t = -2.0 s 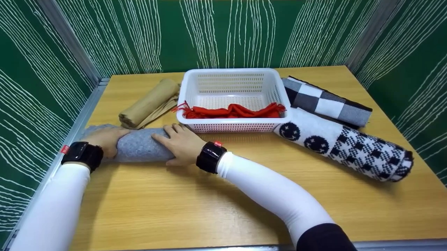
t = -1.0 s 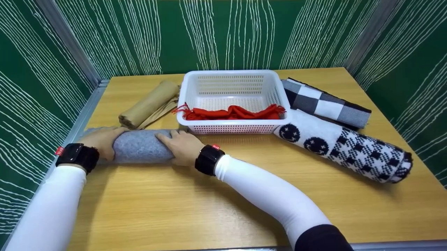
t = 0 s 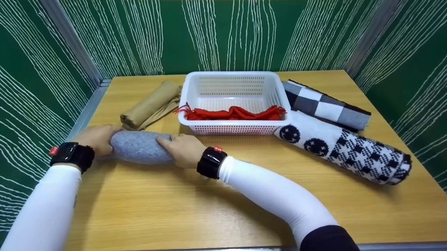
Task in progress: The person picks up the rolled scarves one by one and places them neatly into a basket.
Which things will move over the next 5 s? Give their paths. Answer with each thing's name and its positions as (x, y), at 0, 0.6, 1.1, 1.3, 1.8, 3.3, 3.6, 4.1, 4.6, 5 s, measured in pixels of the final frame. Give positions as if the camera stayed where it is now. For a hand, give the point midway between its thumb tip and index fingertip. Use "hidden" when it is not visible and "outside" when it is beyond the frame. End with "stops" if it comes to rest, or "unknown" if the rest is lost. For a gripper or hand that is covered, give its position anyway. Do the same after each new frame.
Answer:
rolled gray scarf: (139, 147) (141, 143) (145, 138) (147, 135) (151, 130) (164, 113) (169, 109) (176, 104) (181, 100) (185, 97)
left hand: (126, 142) (129, 137) (131, 131) (132, 129) (135, 123) (146, 109) (151, 106) (154, 101) (159, 97) (164, 95)
right hand: (174, 146) (177, 143) (183, 139) (185, 138) (188, 132) (201, 115) (208, 110) (216, 103) (222, 99) (226, 95)

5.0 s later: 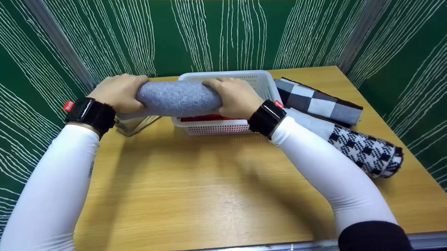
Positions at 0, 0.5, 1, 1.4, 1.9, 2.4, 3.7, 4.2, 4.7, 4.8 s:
rolled gray scarf: (177, 98) (182, 94) (189, 90) (195, 87) (203, 85) (209, 82) (223, 78) (225, 78) stops
left hand: (156, 97) (163, 94) (170, 91) (174, 88) (181, 86) (188, 83) (199, 77) (204, 76) stops
right hand: (218, 95) (223, 92) (232, 85) (237, 83) (246, 78) (254, 76) (267, 73) stops

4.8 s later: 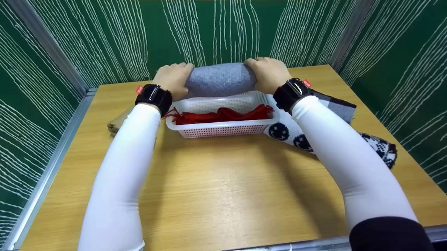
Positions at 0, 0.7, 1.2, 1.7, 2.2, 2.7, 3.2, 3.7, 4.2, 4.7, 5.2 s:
rolled gray scarf: (221, 79) (222, 78) (223, 81) (225, 87) (225, 92) (224, 95) (224, 98) (224, 101) stops
left hand: (199, 79) (202, 76) (206, 79) (208, 85) (206, 90) (205, 93) (205, 94) (204, 100) (210, 96) stops
right hand: (258, 76) (259, 74) (260, 77) (262, 81) (262, 85) (261, 88) (262, 92) (265, 101) (254, 95) stops

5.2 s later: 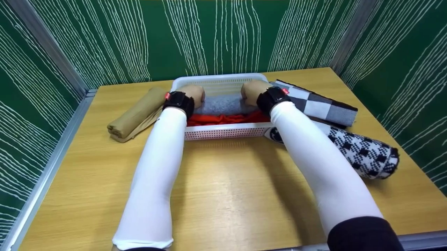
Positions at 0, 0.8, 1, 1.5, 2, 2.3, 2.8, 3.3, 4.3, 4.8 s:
left hand: (209, 102) (207, 90) (205, 89) (198, 91) (189, 92) (182, 94) (177, 103) (169, 105) (149, 114) (141, 114)
right hand: (257, 101) (257, 86) (255, 86) (249, 89) (242, 94) (239, 98) (234, 104) (231, 108) (223, 120) (218, 128)

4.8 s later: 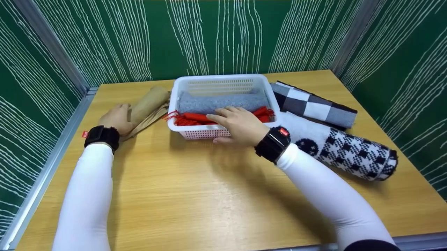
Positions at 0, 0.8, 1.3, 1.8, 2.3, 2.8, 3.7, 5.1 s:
rolled tan scarf: (141, 112) (142, 112) (139, 115) (137, 125) (136, 130) (134, 133) (132, 144) (128, 155)
left hand: (142, 113) (139, 119) (136, 126) (126, 138) (124, 135) (124, 137) (124, 143) (129, 150)
right hand: (219, 127) (218, 130) (216, 132) (210, 134) (202, 138) (190, 140) (176, 149) (155, 152)

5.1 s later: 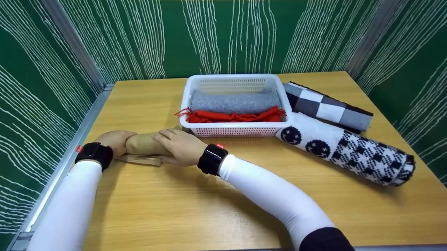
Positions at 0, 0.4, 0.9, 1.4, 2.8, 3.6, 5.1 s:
rolled tan scarf: (145, 144) (146, 145) (146, 145) (145, 146) (146, 144) (142, 138) (159, 119)
left hand: (142, 144) (141, 145) (142, 145) (143, 145) (136, 141) (132, 133) (148, 116)
right hand: (166, 147) (169, 147) (167, 144) (170, 144) (170, 142) (169, 136) (188, 112)

